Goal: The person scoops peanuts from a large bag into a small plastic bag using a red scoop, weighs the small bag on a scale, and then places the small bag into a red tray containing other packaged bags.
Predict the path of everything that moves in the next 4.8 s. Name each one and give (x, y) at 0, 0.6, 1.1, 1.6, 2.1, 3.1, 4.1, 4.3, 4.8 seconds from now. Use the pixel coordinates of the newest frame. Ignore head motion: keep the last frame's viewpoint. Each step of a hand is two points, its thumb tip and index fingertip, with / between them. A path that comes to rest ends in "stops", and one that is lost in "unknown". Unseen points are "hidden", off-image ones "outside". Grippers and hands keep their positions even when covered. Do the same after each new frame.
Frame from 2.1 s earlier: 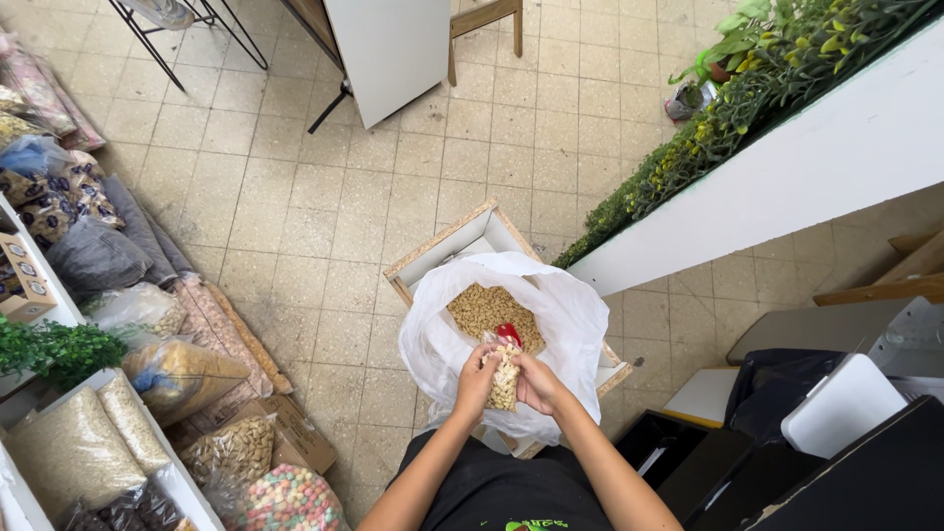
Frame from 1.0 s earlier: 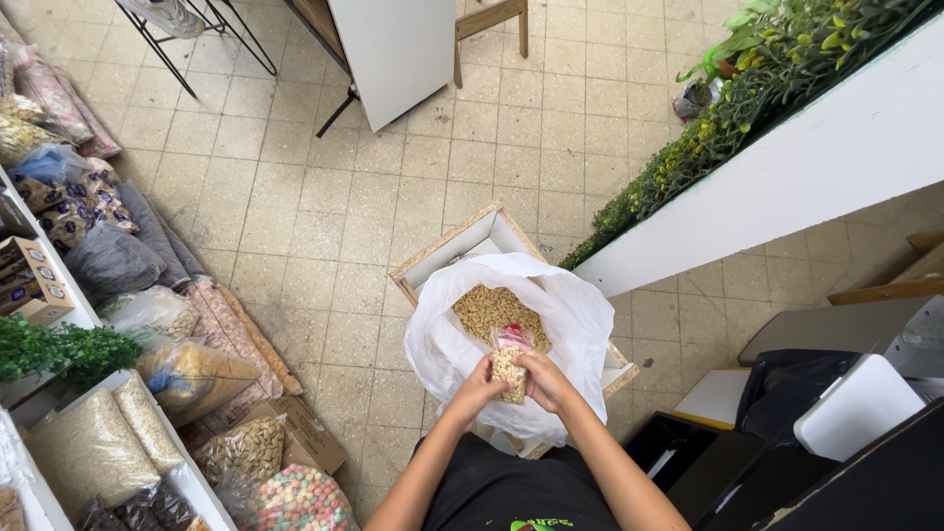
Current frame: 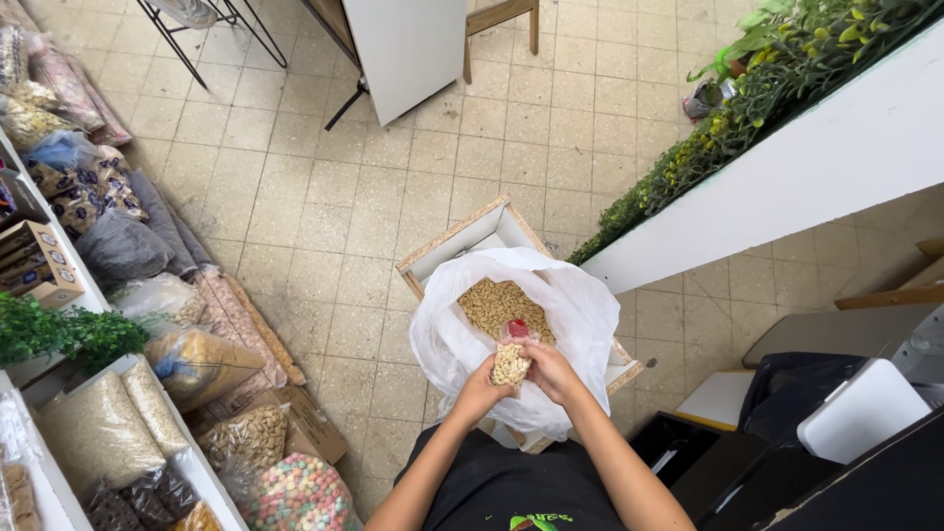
small clear bag of peanuts: (510, 363) (511, 360) (509, 364) (507, 372) (505, 378) stops
left hand: (516, 392)/(508, 348) (518, 385)/(514, 354) (509, 351)/(510, 346) (496, 346)/(496, 344) (500, 348)/(505, 347) (502, 354)/(507, 351) (497, 343)/(501, 346) (493, 333)/(496, 335) (507, 352)/(507, 350)
right hand: (516, 349)/(506, 342) (512, 346)/(510, 320) (512, 343)/(514, 325) (513, 356)/(510, 344) (507, 356)/(503, 349) (506, 346)/(502, 344) (497, 365)/(490, 361) (500, 361)/(493, 358) (502, 355)/(497, 348)

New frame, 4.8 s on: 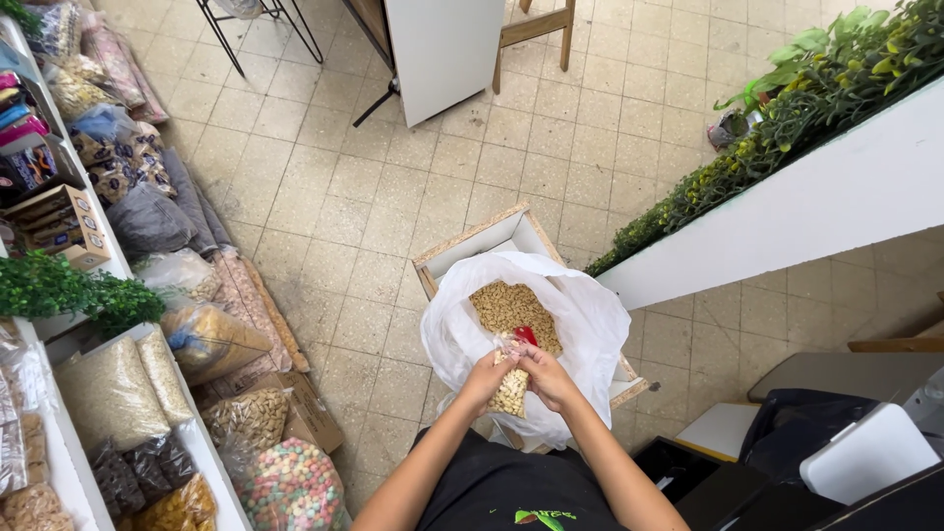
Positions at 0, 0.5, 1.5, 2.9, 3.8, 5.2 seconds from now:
small clear bag of peanuts: (510, 386) (512, 387) (510, 382) (519, 375) (530, 358) (617, 493)
left hand: (518, 355)/(518, 354) (525, 346)/(516, 359) (514, 351)/(516, 362) (526, 345)/(531, 357) (530, 346)/(537, 345) (602, 528)/(617, 498)
right hand: (512, 359)/(507, 351) (511, 361)/(506, 349) (518, 349)/(522, 333) (586, 320)/(572, 313) (545, 359)/(543, 350) (609, 514)/(646, 483)

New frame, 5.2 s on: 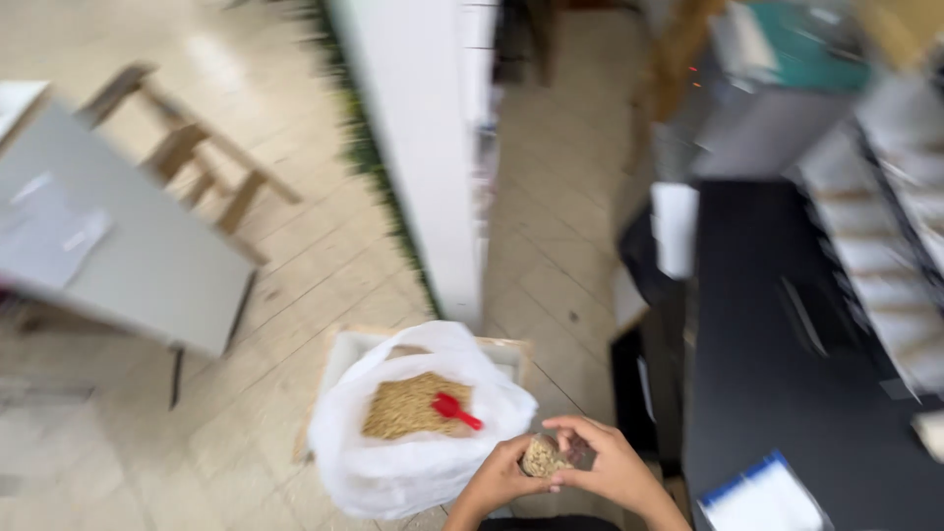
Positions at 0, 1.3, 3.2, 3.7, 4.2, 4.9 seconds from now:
small clear bag of peanuts: (543, 456) outside outside stops
left hand: (562, 490)/(552, 457) (677, 524)/(681, 530) outside outside outside (450, 510)/(455, 508)
right hand: (550, 478)/(545, 429) outside unknown

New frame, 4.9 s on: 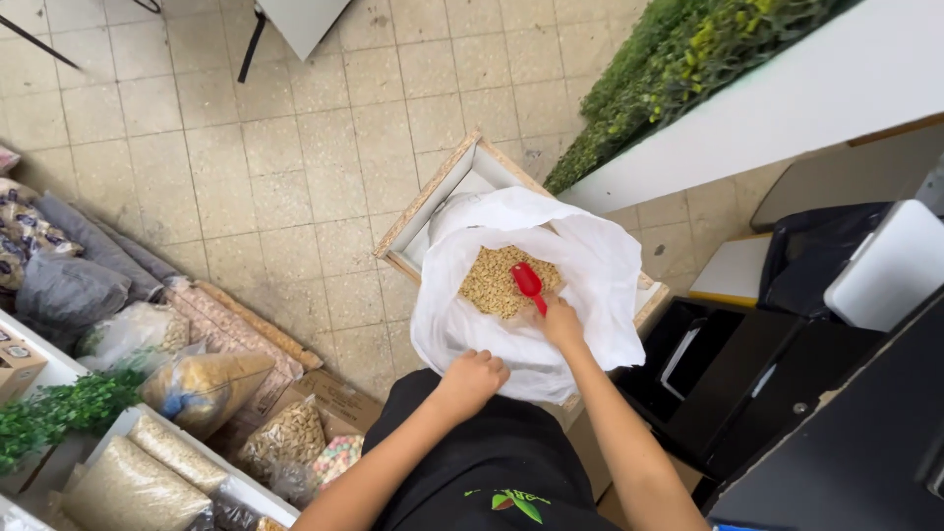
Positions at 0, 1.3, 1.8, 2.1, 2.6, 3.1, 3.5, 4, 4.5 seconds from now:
red plastic scoop: (529, 285) (516, 298) (544, 321) (557, 323) (559, 327) (622, 372) outside outside outside
left hand: (495, 378)/(500, 380) (483, 384)/(499, 378) (492, 388)/(505, 374) (498, 375)/(510, 363) (497, 358)/(508, 345) (527, 361)/(540, 344) (620, 454)/(637, 444) outside outside
right hand: (532, 313)/(544, 298) (532, 319)/(533, 288) (558, 343)/(561, 316) (567, 349)/(572, 322) (572, 352)/(581, 325) (626, 408)/(647, 382) outside outside outside

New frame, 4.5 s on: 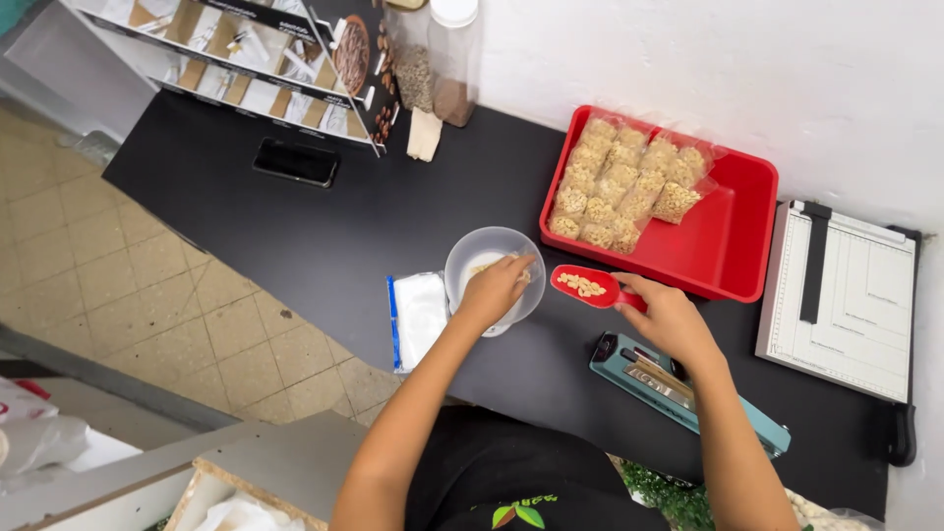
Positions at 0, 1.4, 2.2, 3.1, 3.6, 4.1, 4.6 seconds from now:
small clear bag of peanuts: (518, 274) (520, 278) (513, 285) (516, 293) (510, 298) (504, 292) (502, 292)
red plastic scoop: (593, 288) (571, 257) (565, 247) (558, 264) (549, 275) (546, 282) (540, 283)
left hand: (522, 282)/(533, 261) (518, 260)/(523, 260) (515, 255)/(517, 257) (519, 273)/(512, 277) (524, 273)/(520, 272) (494, 280)/(502, 274) (487, 280)/(498, 266)
right hand: (617, 310)/(614, 277) (596, 266)/(590, 246) (591, 260)/(584, 242) (588, 272)/(577, 252) (576, 282)/(566, 261) (572, 298)/(566, 274) (564, 306)/(562, 280)

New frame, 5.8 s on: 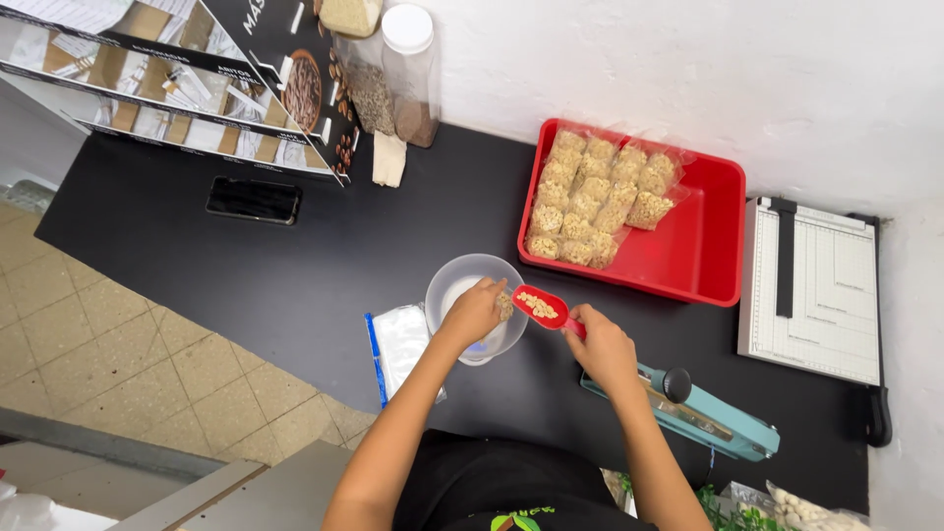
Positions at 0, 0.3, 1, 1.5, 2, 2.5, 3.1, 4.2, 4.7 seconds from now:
small clear bag of peanuts: (501, 307) (498, 312) (501, 315) (493, 320) (484, 319) (478, 316) (472, 321) (476, 311) (468, 303)
red plastic scoop: (544, 308) (542, 297) (536, 295) (533, 295) (518, 293) (507, 286) (499, 296) (522, 281) (569, 312)
left hand: (497, 305)/(504, 282) (504, 293)/(508, 284) (503, 286)/(507, 276) (507, 294)/(506, 282) (489, 294)/(497, 290) (480, 297)/(486, 289) (469, 308)/(473, 300) (473, 289)/(481, 285) (432, 311)/(432, 293)
right hand: (566, 332)/(571, 317) (567, 318)/(569, 303) (565, 300)/(563, 288) (556, 306)/(556, 293) (545, 300)/(544, 288) (535, 299)/(531, 286) (529, 308)/(528, 296) (541, 308)/(547, 294) (581, 340)/(585, 331)

